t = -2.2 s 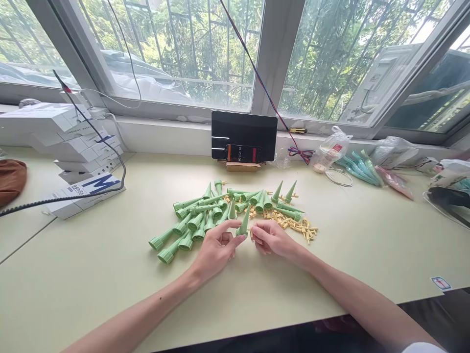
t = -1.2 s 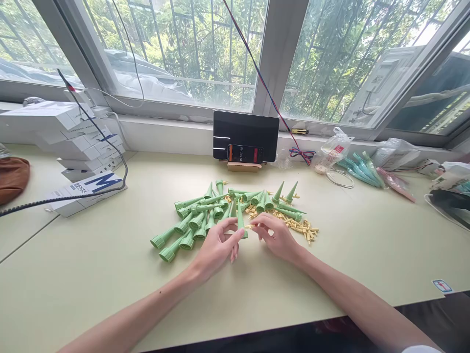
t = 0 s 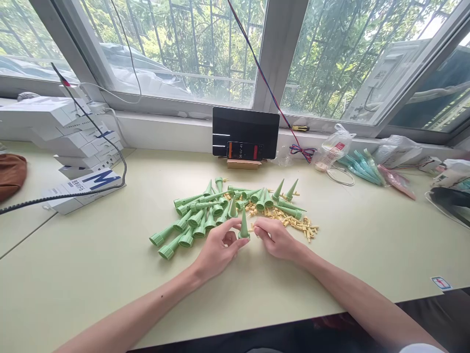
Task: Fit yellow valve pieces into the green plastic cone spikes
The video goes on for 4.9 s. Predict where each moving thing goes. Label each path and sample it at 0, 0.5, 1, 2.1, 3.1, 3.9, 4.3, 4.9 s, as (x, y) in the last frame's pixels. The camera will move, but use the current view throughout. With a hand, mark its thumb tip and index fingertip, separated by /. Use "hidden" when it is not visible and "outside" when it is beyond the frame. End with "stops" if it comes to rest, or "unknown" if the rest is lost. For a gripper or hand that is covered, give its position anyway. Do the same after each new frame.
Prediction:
left hand: (248, 238)/(246, 227) (245, 238)/(253, 231) (246, 236)/(252, 230) (245, 236)/(249, 225) (248, 232)/(250, 226) (247, 234)/(249, 223) (247, 234)/(250, 224) (253, 240)/(256, 231)
right hand: (256, 227)/(263, 238) (254, 229)/(265, 240) (254, 225)/(262, 241) (252, 228)/(255, 240) (254, 229)/(254, 235) (254, 229)/(259, 241) (254, 228)/(260, 241) (252, 238)/(264, 247)

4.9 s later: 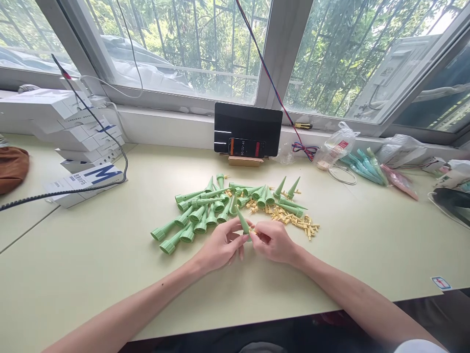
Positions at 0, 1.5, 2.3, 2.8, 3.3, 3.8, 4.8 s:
small yellow valve cap: hidden hidden (252, 211) (253, 215) (254, 215) (247, 225) (247, 225)
left hand: (254, 237)/(256, 228) (245, 234)/(242, 221) (246, 235)/(238, 231) (234, 222)/(238, 223) (238, 223)/(243, 222) (243, 227)/(246, 230) (245, 228)/(245, 237)
right hand: (252, 235)/(264, 244) (252, 226)/(265, 236) (257, 215)/(250, 211) (257, 219)/(253, 219) (256, 217)/(254, 219) (253, 227)/(249, 228) (255, 227)/(247, 227)

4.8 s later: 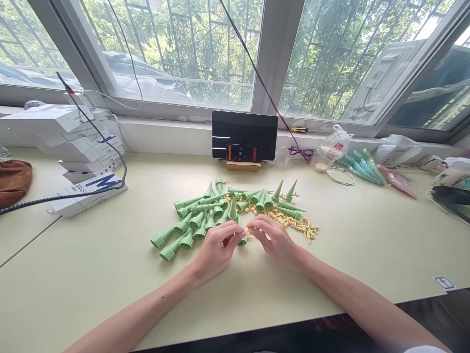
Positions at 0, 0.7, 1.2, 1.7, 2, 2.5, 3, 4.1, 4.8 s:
green plastic cone spike: (242, 236) (242, 236) (242, 236) (240, 230) (242, 233) (245, 236) (238, 227) (235, 218) (238, 223)
yellow valve stem: (249, 234) (249, 234) (249, 234) (250, 236) (252, 240) (254, 242) (249, 229) (246, 222) (247, 225)
small yellow valve cap: (246, 229) (259, 213) (258, 214) (258, 214) (258, 214) (258, 214) (257, 213) (254, 220) (253, 223)
left hand: (244, 232)/(245, 242) (240, 228)/(243, 237) (245, 233)/(247, 228) (249, 237)/(250, 231) (250, 244)/(252, 237) (251, 248)/(253, 237) (243, 236)/(246, 227) (242, 230)/(237, 210) (244, 233)/(242, 210)
right hand: (254, 231)/(247, 231) (262, 213)/(260, 212) (262, 213)/(259, 218) (261, 213)/(259, 218) (261, 213)/(259, 218) (261, 213)/(259, 216) (261, 214)/(259, 217) (259, 222)/(255, 221) (256, 226)/(252, 223)

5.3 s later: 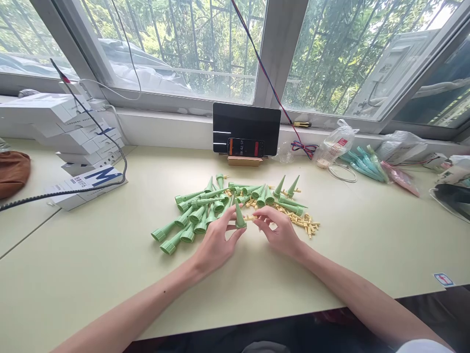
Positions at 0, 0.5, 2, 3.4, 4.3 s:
left hand: (245, 227)/(246, 205) (244, 226)/(247, 211) (247, 233)/(250, 230) stops
right hand: (256, 221)/(253, 218) (254, 221)/(251, 219) (254, 220)/(258, 234) (252, 225)/(252, 225) (255, 221)/(259, 234)

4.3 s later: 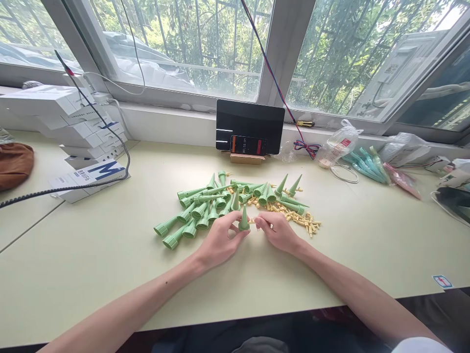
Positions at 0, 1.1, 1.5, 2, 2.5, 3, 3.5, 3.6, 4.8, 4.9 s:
right hand: (256, 218)/(260, 232) (257, 219)/(259, 232) (256, 219)/(254, 219) (254, 221)/(256, 227) (254, 221)/(252, 222) (253, 223)/(256, 227) (254, 222)/(265, 233) (254, 222)/(263, 232) (251, 226)/(252, 225) (252, 227)/(253, 226)

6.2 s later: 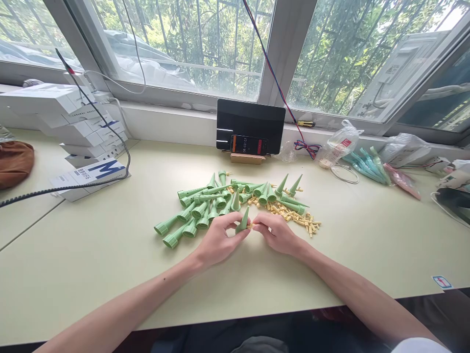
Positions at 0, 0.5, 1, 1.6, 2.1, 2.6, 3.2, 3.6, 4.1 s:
left hand: (250, 229)/(253, 229) (250, 228)/(252, 230) (248, 226)/(250, 228) (249, 227)/(252, 229) (249, 227)/(252, 228) (248, 228)/(254, 229) (248, 226)/(253, 226) (248, 224)/(252, 220) (251, 226)/(256, 220)

